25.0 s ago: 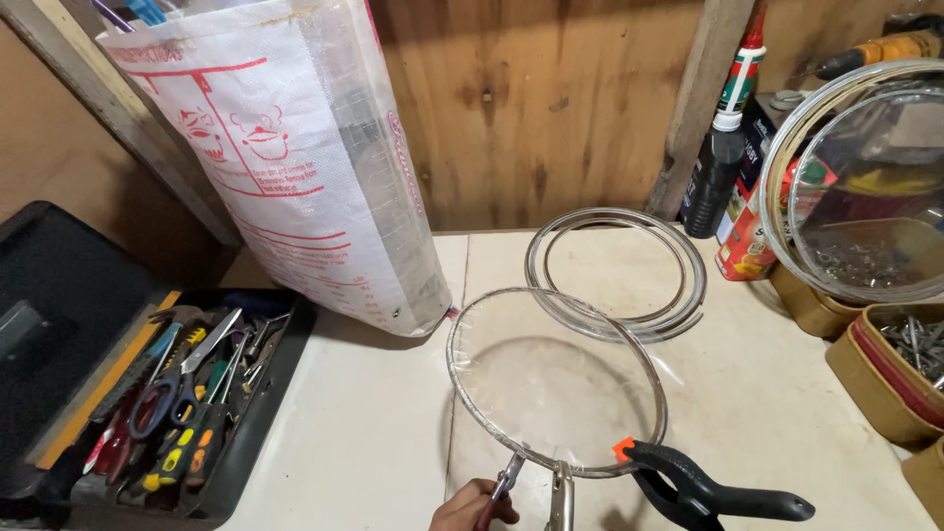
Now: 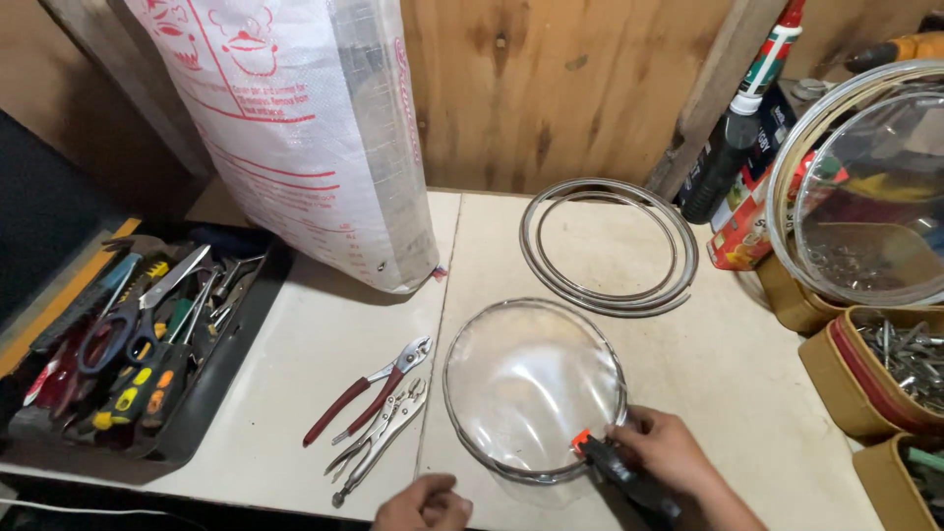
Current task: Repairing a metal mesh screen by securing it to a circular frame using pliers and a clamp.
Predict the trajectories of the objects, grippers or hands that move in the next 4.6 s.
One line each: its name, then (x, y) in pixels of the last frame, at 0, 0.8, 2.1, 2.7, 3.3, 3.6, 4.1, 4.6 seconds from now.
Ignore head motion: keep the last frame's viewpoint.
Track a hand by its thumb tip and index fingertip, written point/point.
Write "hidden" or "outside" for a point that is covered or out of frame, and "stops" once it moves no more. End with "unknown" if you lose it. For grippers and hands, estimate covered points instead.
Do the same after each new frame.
black spring clamp with orange tips: (622, 475) (647, 467) (680, 404) (677, 399) (661, 406) (660, 407) (681, 410) (681, 410)
silver locking pliers: (378, 438) (378, 438) (378, 438) (378, 438) (382, 442) (378, 438) (368, 459) (356, 480)
left hand: (460, 504)/(457, 486) (506, 472)/(501, 451) (503, 503)/(512, 483) (346, 415)/(333, 389) (354, 482)/(355, 451) (344, 495)/(345, 467) (368, 507)/(340, 513) (346, 494)/(326, 500)

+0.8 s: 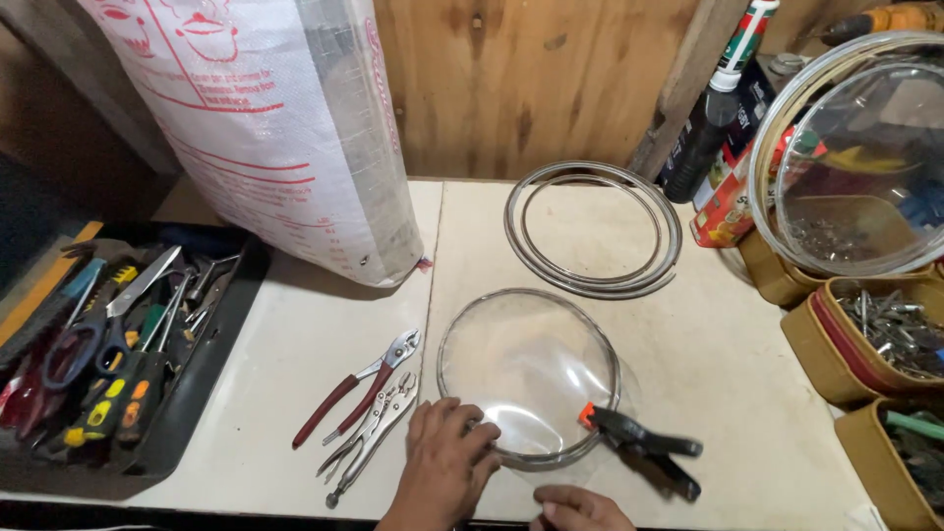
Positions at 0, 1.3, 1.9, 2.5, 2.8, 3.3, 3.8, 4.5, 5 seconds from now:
round metal frame with translucent screen: (528, 378) (535, 371) (537, 368) (524, 373) (523, 372) (536, 371) (536, 368) stops
black spring clamp with orange tips: (639, 442) (669, 379) (666, 375) (650, 382) (649, 384) (670, 385) stops
silver locking pliers: (370, 434) (370, 434) (370, 434) (372, 436) (368, 432) (359, 456) (347, 479) (459, 493) (512, 499)
left hand: (500, 457)/(494, 437) (498, 489)/(506, 468) (334, 412)/(319, 386) (346, 479)/(345, 447) (337, 492)/(336, 464) (362, 503)/(333, 511) (338, 493)/(318, 501) unknown

